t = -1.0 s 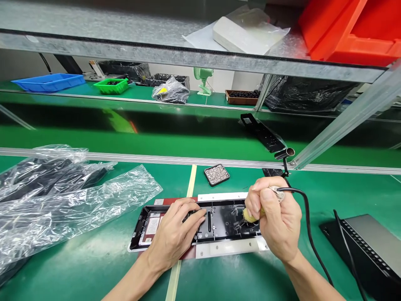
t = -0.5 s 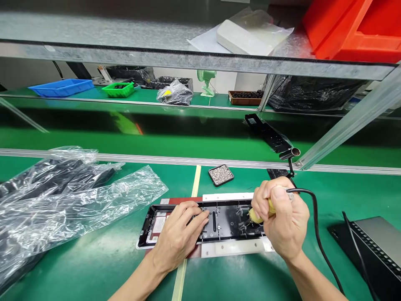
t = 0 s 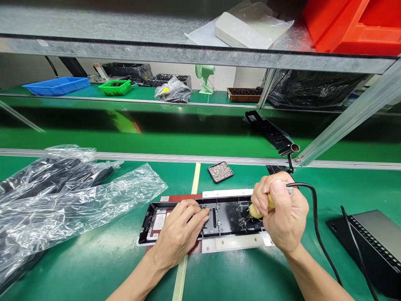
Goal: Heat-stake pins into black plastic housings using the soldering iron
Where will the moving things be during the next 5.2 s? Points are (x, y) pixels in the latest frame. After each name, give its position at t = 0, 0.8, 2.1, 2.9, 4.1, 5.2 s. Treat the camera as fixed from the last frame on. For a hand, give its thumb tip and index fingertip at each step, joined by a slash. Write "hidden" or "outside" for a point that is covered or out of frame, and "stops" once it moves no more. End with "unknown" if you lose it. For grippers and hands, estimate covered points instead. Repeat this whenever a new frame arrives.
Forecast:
soldering iron with yellow handle: (264, 205) (263, 205) (266, 206) (266, 205) (272, 205) (273, 208)
left hand: (202, 217)/(210, 210) (214, 237)/(220, 223) (211, 229)/(217, 219) (210, 228)/(218, 220) unknown
right hand: (274, 179)/(267, 195) (272, 179)/(268, 193) (274, 179)/(268, 193) (275, 180)/(266, 193) (277, 182)/(263, 202) (267, 186)/(247, 191)

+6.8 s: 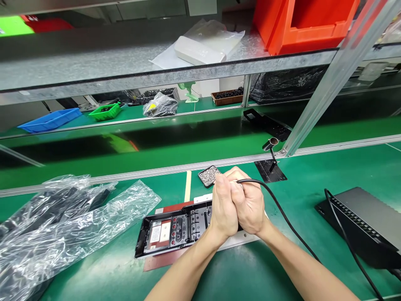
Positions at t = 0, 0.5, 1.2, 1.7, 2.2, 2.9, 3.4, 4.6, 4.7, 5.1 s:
left hand: (223, 173)/(236, 199) (222, 174)/(240, 191) (226, 176)/(230, 188) (226, 177)/(231, 182) (227, 177)/(232, 185) (229, 180)/(233, 180) (227, 183)/(234, 178) (232, 191)/(238, 177) unknown
right hand: (228, 183)/(221, 195) (228, 184)/(222, 196) (228, 184)/(225, 200) (228, 185)/(226, 201) (229, 184)/(224, 200) (230, 185)/(222, 198) (230, 185)/(221, 197) (236, 189)/(225, 201) (237, 188)/(224, 200) (241, 184)/(234, 206)

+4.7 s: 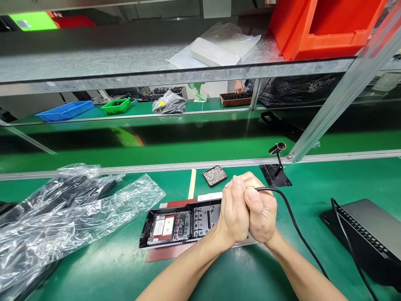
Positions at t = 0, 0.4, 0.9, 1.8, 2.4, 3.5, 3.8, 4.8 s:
soldering iron with yellow handle: (248, 208) (242, 205) (239, 204) (238, 203) (237, 204) stops
right hand: (245, 188)/(231, 199) (250, 185)/(241, 206) (248, 180)/(245, 197) (248, 181)/(243, 197) (247, 185)/(243, 199) (247, 186)/(243, 203) (247, 188)/(242, 204) (247, 187)/(244, 206)

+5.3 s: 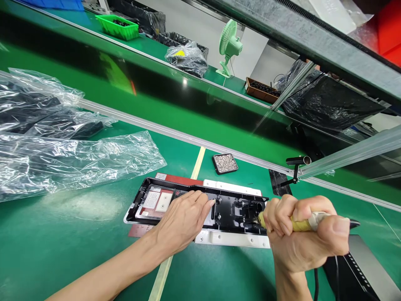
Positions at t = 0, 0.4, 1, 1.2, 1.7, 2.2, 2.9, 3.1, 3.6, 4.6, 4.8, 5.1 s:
right hand: (343, 214)/(300, 225) (342, 215)/(300, 225) (337, 213)/(300, 224) (335, 211)/(300, 223) (336, 212)/(299, 223) (335, 212)/(299, 224) (333, 210)/(298, 222) (332, 210)/(298, 222) (330, 208)/(297, 220) (325, 207)/(296, 221) (329, 208)/(297, 222) (330, 208)/(297, 222)

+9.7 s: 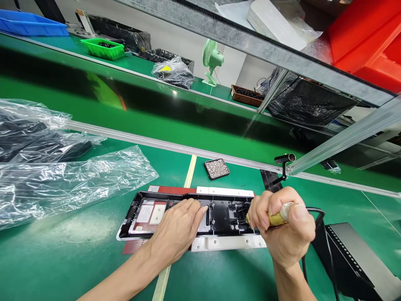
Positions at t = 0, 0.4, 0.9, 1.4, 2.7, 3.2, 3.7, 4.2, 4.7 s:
soldering iron with yellow handle: (270, 219) (274, 218) (276, 216) (278, 212) (275, 211) (280, 212) (289, 210) (291, 215) (291, 213)
right hand: (292, 200)/(275, 215) (299, 201)/(281, 217) (295, 201)/(279, 215) (289, 192)/(274, 208) (282, 191)/(275, 205) (295, 199)/(283, 209) (313, 190)/(297, 207) (321, 191)/(303, 213) (323, 192)/(301, 212)

